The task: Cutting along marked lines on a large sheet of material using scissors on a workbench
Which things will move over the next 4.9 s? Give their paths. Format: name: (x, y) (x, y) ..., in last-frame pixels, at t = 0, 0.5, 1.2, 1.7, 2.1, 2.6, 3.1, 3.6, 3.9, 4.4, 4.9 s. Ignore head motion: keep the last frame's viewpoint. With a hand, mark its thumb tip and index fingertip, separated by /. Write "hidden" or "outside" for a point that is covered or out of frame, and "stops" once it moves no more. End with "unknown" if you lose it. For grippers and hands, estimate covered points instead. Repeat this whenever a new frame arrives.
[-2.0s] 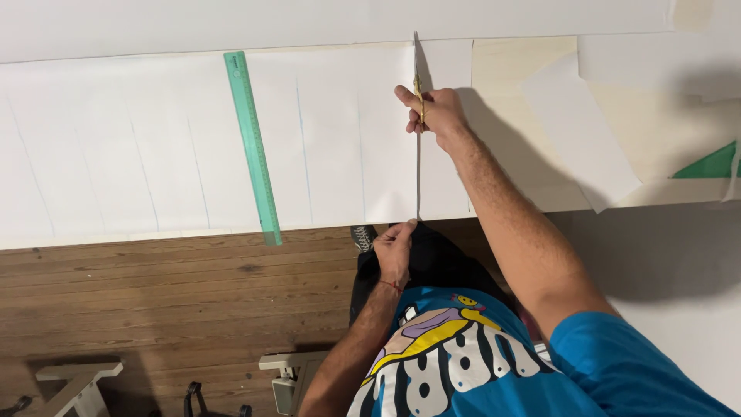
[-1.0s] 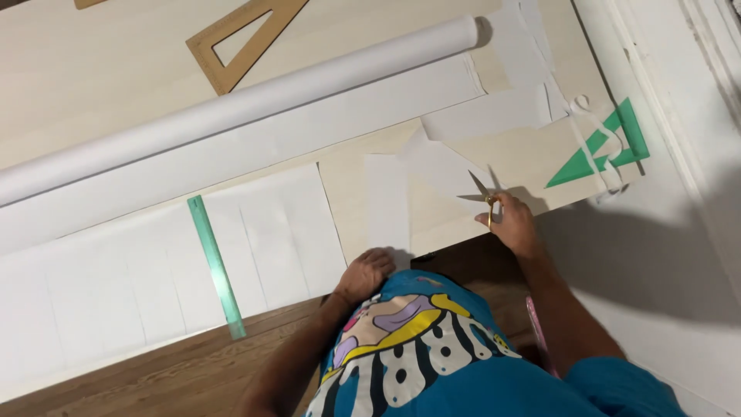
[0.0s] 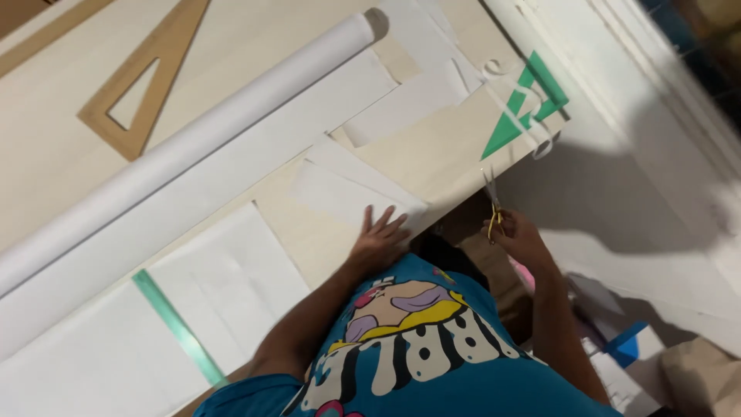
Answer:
gold-handled scissors: (494, 206) (505, 148) (493, 130) (448, 152) (473, 138) (498, 140) (468, 139) (402, 124) (381, 136) (369, 140) (429, 116)
white cut strip: (342, 203) (348, 195) (339, 201) (353, 222) (316, 196) (393, 166) (398, 169) (379, 189) (361, 198) (316, 227) (314, 243)
white cut strip: (368, 182) (368, 182) (376, 172) (386, 194) (356, 180) (429, 148) (440, 149) (414, 163) (390, 171) (342, 197) (348, 190)
white cut strip: (405, 107) (412, 103) (403, 166) (403, 166) (403, 166) hidden hidden hidden hidden (373, 186) (388, 178)
left hand: (411, 245)/(411, 231) (427, 143)/(407, 113) (377, 193)/(356, 187) (401, 265)/(393, 241) (350, 224)/(344, 200) (447, 202)/(444, 179) (433, 179)/(394, 162) (436, 200)/(412, 180) (422, 217)/(399, 194) (381, 236)/(358, 215) (389, 174)/(358, 171)
right hand: (482, 228)/(492, 212) (516, 174)/(507, 146) (510, 146)/(495, 124) (464, 169)/(450, 147) (485, 158)/(475, 135) (507, 160)/(502, 138) (472, 163)/(469, 138) (405, 152)/(407, 118) (385, 167)/(388, 132) (378, 170)/(375, 135) (422, 140)/(427, 121)

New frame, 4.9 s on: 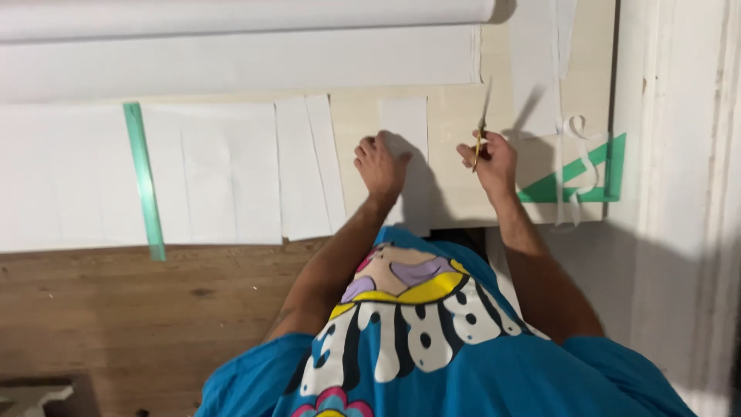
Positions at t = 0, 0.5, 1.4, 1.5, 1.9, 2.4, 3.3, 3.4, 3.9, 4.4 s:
gold-handled scissors: (480, 130) (490, 159) (547, 170) (551, 169) (559, 181) (576, 175) (563, 178) (563, 178) (560, 176) (596, 137)
white cut strip: (405, 162) (413, 171) (717, 211) (724, 214) (730, 253) (728, 259) outside outside outside (567, 218)
left hand: (410, 158)/(383, 137) (409, 141)/(391, 140) (554, 156)/(524, 155) (556, 161)/(527, 160) (548, 176)/(527, 177) (539, 181)/(523, 186) (541, 183)/(531, 183) (540, 184)/(529, 182) (548, 181)/(532, 178) (481, 153)/(435, 134)
right hand: (459, 148)/(476, 133) (480, 181)/(482, 157) (556, 218)/(522, 172) (563, 218)/(525, 172) (557, 235)/(533, 182) (580, 226)/(560, 186) (557, 237)/(545, 187) (557, 238)/(546, 187) (550, 233)/(543, 190) (580, 176)/(572, 136)

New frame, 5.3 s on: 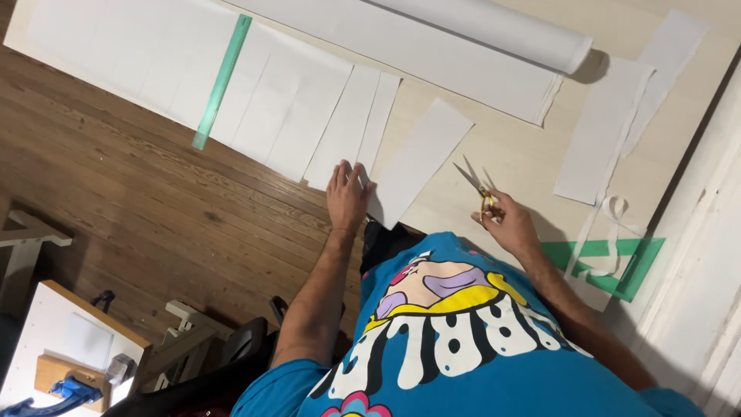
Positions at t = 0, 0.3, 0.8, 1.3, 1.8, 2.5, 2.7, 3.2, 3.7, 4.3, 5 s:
gold-handled scissors: (484, 195) (482, 197) (498, 197) (488, 199) (381, 189) (253, 201) (256, 192) (263, 185) (263, 180) (260, 179) (252, 172)
white cut strip: (344, 127) (354, 130) (398, 148) (394, 182) stops
white cut strip: (375, 127) (389, 125) (432, 152) (462, 151) (462, 151) hidden hidden hidden hidden hidden hidden
left hand: (374, 186)/(359, 165) (359, 176)/(362, 165) (398, 211)/(401, 197) (368, 185)/(361, 167) (264, 144)/(254, 113) (266, 126)/(259, 93) (262, 122)/(259, 93) (255, 118)/(257, 95) (252, 121)/(253, 93) (256, 150)/(264, 101) (260, 148)/(259, 123)
right hand: (477, 217)/(494, 191) (473, 218)/(487, 191) (488, 217)/(503, 191) (460, 216)/(478, 204) (355, 203)/(372, 193) (239, 196)/(245, 202) (239, 187)/(250, 195) (245, 184)/(257, 187) (240, 183)/(252, 188) (238, 181)/(250, 187) (237, 170)/(243, 187)

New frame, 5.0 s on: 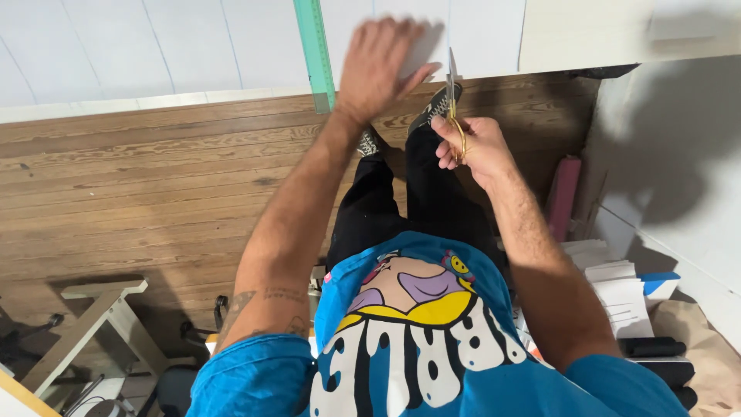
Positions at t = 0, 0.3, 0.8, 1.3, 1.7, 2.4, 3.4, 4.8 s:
gold-handled scissors: (452, 109) (453, 112) (453, 119) (450, 111) (450, 109) (453, 94) (452, 70) (458, 19)
large white sheet with marked lines: (243, 46) (243, 46) (243, 46) outside (245, 5) (243, 5) outside outside
left hand: (438, 66)/(418, 24) (414, 108)/(435, 74) (442, 88)/(446, 76) (448, 88)/(449, 75) (445, 89)/(445, 76) stops
right hand: (433, 120)/(440, 138) (434, 123)/(441, 140) (433, 128)/(440, 146) (431, 128)/(432, 134) (430, 125)/(430, 131) (433, 109)/(437, 123) (428, 84)/(435, 104) (432, 23)/(447, 60)

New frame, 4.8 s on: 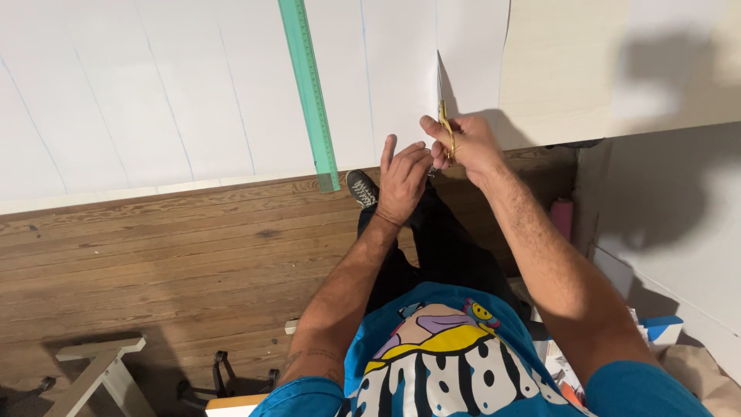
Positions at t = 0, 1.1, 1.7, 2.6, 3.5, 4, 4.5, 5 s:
gold-handled scissors: (442, 110) (440, 61) (442, 21) (470, 101) (478, 199) (402, 197) (400, 181) (401, 176)
large white sheet with marked lines: (232, 83) (224, 67) (212, 56) (182, 94) stops
left hand: (431, 161)/(434, 155) (446, 167)/(448, 150) (447, 169)/(449, 151) (438, 164)/(437, 141) (343, 139)/(307, 111) (344, 102)/(295, 69) (338, 110)/(296, 73) (339, 110)/(297, 73)
right hand: (419, 114)/(435, 141) (415, 65)/(431, 93) (414, 25)/(430, 56) (455, 130)/(473, 94) (471, 206)/(453, 198) (390, 214)/(386, 202) (384, 205)/(384, 190) (386, 203)/(384, 190)

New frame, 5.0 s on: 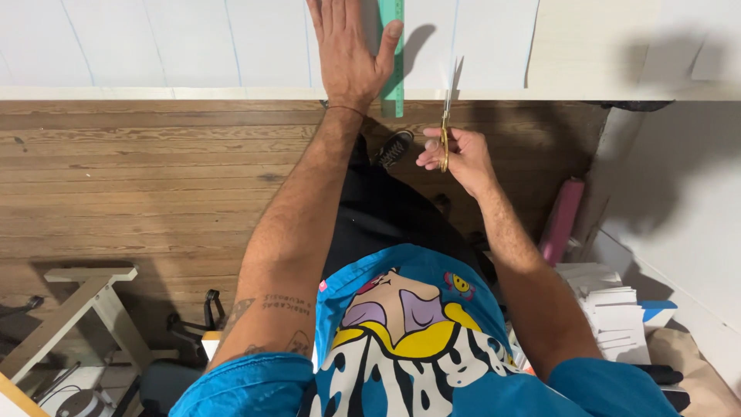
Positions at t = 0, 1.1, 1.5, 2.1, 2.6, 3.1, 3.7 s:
gold-handled scissors: (446, 120) (452, 123) (452, 121) (454, 111) (457, 93) (459, 72) (464, 34)
large white sheet with marked lines: (249, 44) (237, 12) (241, 7) (245, 7) outside outside outside
left hand: (399, 26)/outside (446, 99)/(444, 81) stops
right hand: (425, 148)/(424, 134) (432, 139)/(434, 154) (430, 138)/(430, 148) (431, 128)/(434, 141) (435, 111)/(440, 129) (437, 84)/(445, 109) (437, 50)/(441, 72)

